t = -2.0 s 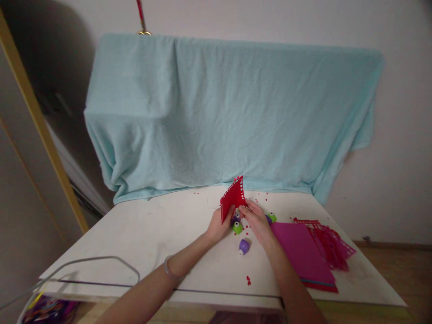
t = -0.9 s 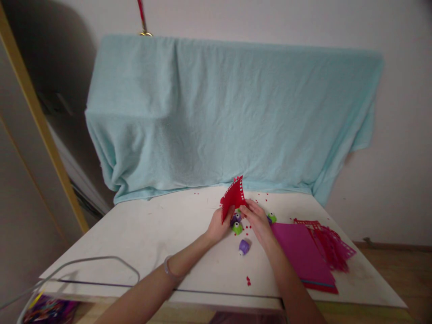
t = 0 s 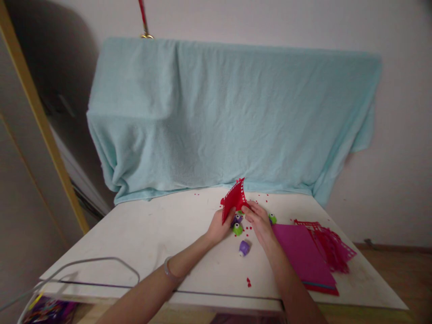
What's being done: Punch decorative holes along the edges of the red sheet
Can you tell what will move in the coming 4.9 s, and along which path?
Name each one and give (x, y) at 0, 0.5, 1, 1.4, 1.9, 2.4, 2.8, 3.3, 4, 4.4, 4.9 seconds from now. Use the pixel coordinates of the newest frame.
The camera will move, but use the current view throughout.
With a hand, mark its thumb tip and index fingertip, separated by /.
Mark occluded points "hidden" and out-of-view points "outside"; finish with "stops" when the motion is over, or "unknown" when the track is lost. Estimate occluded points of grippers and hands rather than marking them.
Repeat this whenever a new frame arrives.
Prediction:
red paper sheet with punched edges: (233, 200) (234, 199) (230, 197) (230, 197) (232, 197) (233, 199) (226, 199) (220, 198) stops
left hand: (235, 209)/(236, 217) (234, 209)/(235, 219) (232, 208)/(231, 219) (232, 207)/(231, 219) (233, 208)/(233, 218) (235, 208)/(233, 220) (237, 212)/(239, 210) (234, 221)/(232, 209) (232, 206)/(232, 201) (232, 207)/(234, 203) (230, 204)/(231, 198)
right hand: (244, 207)/(244, 204) (242, 207)/(241, 205) (244, 206)/(242, 202) (243, 207)/(242, 202) (243, 207)/(241, 203) (242, 207)/(242, 206) (241, 208)/(240, 207) (237, 209)/(235, 206) (238, 210)/(237, 203) (239, 208)/(238, 204) (249, 203)/(247, 201)

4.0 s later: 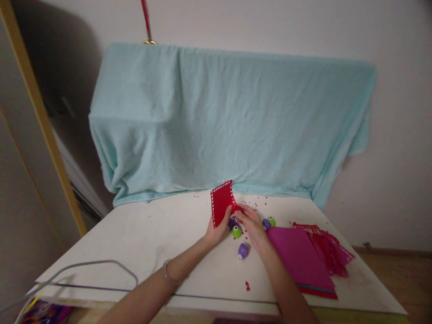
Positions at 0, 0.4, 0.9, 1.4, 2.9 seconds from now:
red craft punch: (236, 210) (239, 210) (246, 209) (248, 209) (248, 218)
right hand: (237, 212)/(236, 205) (238, 211)/(237, 206) (248, 206)/(246, 204) (253, 204)/(248, 203) (242, 209)/(241, 212)

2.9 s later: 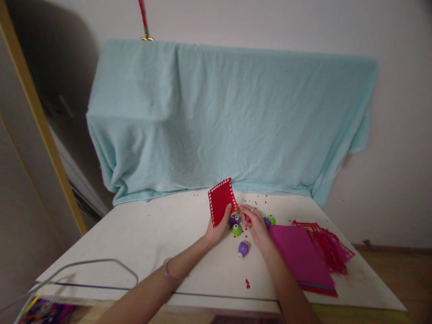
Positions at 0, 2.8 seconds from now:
left hand: (232, 207)/(231, 202) (236, 216)/(235, 213)

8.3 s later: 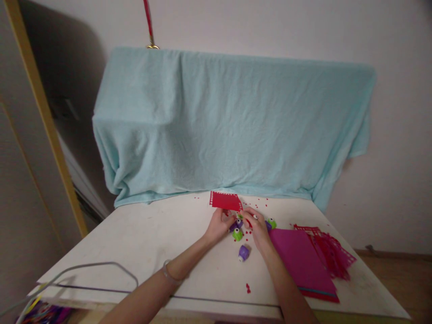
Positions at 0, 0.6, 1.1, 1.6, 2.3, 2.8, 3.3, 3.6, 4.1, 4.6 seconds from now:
red paper sheet with punched edges: (225, 201) (225, 202) (221, 197) stops
red craft punch: (250, 221) (248, 221) (248, 221) (243, 218) (242, 221) (241, 225) stops
left hand: (235, 215)/(233, 210) (233, 208)/(237, 217) (225, 205)/(224, 215) (223, 203)/(226, 217) (224, 203)/(225, 214) stops
right hand: (243, 211)/(243, 217) (243, 215)/(244, 220) (244, 215)/(244, 221) (241, 216)/(239, 217) (237, 218)/(237, 220) (236, 220)/(236, 221) (234, 224)/(235, 221) (234, 226)/(235, 221) stops

